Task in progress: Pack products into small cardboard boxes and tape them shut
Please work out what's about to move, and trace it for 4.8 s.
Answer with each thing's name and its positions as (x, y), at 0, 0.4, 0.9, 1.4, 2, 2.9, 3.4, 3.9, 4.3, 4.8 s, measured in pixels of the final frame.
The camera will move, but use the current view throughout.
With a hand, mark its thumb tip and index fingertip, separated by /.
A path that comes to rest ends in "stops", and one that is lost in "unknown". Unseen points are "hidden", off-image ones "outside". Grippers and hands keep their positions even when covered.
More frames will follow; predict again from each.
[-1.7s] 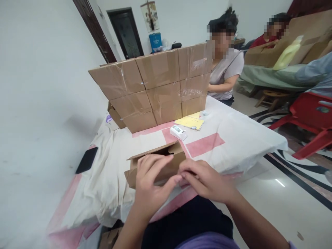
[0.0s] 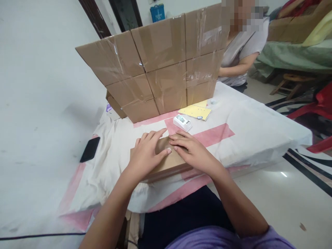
small cardboard box: (163, 159) (161, 161) (164, 163) (164, 162) (161, 148) (155, 145) stops
left hand: (169, 149)/(167, 131) (169, 144)/(169, 138) (170, 145)/(169, 139) (170, 145)/(169, 139) (165, 135)/(164, 132) (185, 137)/(187, 132) (199, 116)/(197, 116) (197, 117)/(198, 118) (196, 118)/(197, 120) (200, 116)/(202, 119)
right hand: (176, 147)/(166, 144) (178, 148)/(167, 147) (179, 160)/(173, 151) (180, 161)/(174, 151) (202, 120)/(202, 120) (202, 114)/(202, 115) (203, 115)/(203, 116) (203, 116)/(203, 118) (203, 114)/(206, 115) (207, 114)/(207, 118)

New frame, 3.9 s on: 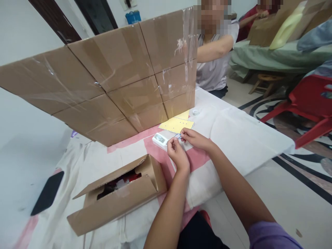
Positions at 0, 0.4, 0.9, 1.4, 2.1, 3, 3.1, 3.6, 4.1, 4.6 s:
small cardboard box: (118, 195) (118, 195) (118, 195) (118, 195) (123, 191) (122, 188) (123, 187) (127, 185) stops
small blue-edged sticker: (178, 137) (177, 137) (181, 140) (184, 164) (149, 168) (150, 169) (151, 169) (155, 167) (158, 172) hidden
small blue-edged sticker: hidden (186, 131) (222, 159) stops
left hand: (174, 139)/(177, 139) (174, 139)/(177, 141) (177, 141)/(180, 142) (136, 213)/(138, 205) (125, 194)/(123, 175) (123, 179)/(123, 171) (126, 178)/(126, 171) (131, 187)/(133, 179) (136, 207)/(136, 178) (136, 207)/(137, 178)
right hand: (182, 135)/(183, 138) (185, 129)/(188, 131) (185, 137)/(186, 140) (185, 166)/(189, 173) (144, 170)/(150, 173) (152, 167)/(148, 174) (152, 168)/(148, 174) (156, 165)/(153, 171) (158, 172)/(162, 177) (156, 173)/(149, 158)

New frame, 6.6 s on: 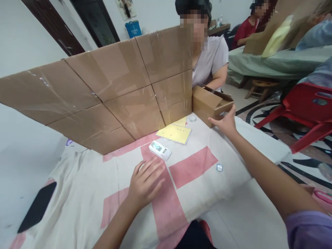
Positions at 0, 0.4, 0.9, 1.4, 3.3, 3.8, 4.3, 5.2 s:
small cardboard box: (212, 105) (206, 102) (203, 101) (202, 101) hidden hidden hidden hidden
small cardboard box: hidden hidden hidden hidden (75, 135) (29, 210) (129, 184) (100, 212)
purple soft packet: (69, 142) (69, 142) (69, 142) (69, 142) (69, 142) hidden hidden (42, 167)
left hand: (161, 176)/(166, 168) (203, 102)/(204, 91) (204, 97)/(207, 97) (205, 97)/(205, 99) (52, 148)/(59, 147) unknown
right hand: (209, 120)/(231, 104) (204, 106)/(219, 93) (203, 106)/(210, 98) (203, 106)/(209, 99) (75, 149)/(74, 137) outside (125, 234)/(113, 229) (138, 205)/(127, 198)

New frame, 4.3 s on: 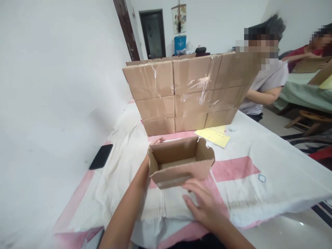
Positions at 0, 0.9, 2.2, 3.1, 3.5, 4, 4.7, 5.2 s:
purple soft packet: hidden (138, 127) (171, 161) (175, 164) (175, 164) hidden hidden hidden
left hand: (160, 140)/(161, 137) (133, 134)/(131, 129) (163, 186)/(173, 184) (155, 187)/(166, 184) (157, 165)/(153, 155) (172, 183)/(169, 163) stops
right hand: (188, 193)/(184, 184) (209, 174)/(207, 164) (182, 171)/(162, 154) (204, 144)/(197, 145) (203, 167)/(199, 151) (212, 152)/(206, 148) (204, 144)/(206, 146) (206, 147)/(212, 152)

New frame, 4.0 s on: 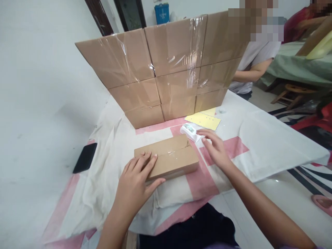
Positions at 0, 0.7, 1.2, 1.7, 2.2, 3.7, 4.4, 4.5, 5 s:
right hand: (201, 138)/(195, 135) (194, 130)/(197, 131) (197, 133)/(202, 137) (201, 130)/(204, 138) (199, 135)/(205, 135) (204, 135)/(207, 138) (198, 133)/(204, 135) (199, 133)/(203, 137) (197, 134)/(202, 138)

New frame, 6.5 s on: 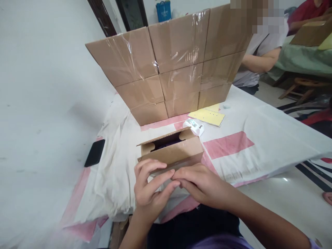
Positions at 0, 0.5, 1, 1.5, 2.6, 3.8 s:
small cardboard box: (171, 151) (170, 150) (168, 150) (168, 149) (181, 139) (184, 150)
piece of clear tape: (174, 177) (164, 161) (178, 144) (178, 143) hidden hidden
left hand: (173, 176)/(174, 174) (156, 158)/(159, 160) (175, 141)/(176, 142) (176, 141)/(171, 126) (145, 158)/(145, 156) (151, 160)/(155, 157)
right hand: (177, 179)/(174, 190) (183, 142)/(175, 133) (182, 141)/(171, 136) (184, 141)/(173, 135) (203, 139)/(196, 130) (206, 152)/(203, 139)

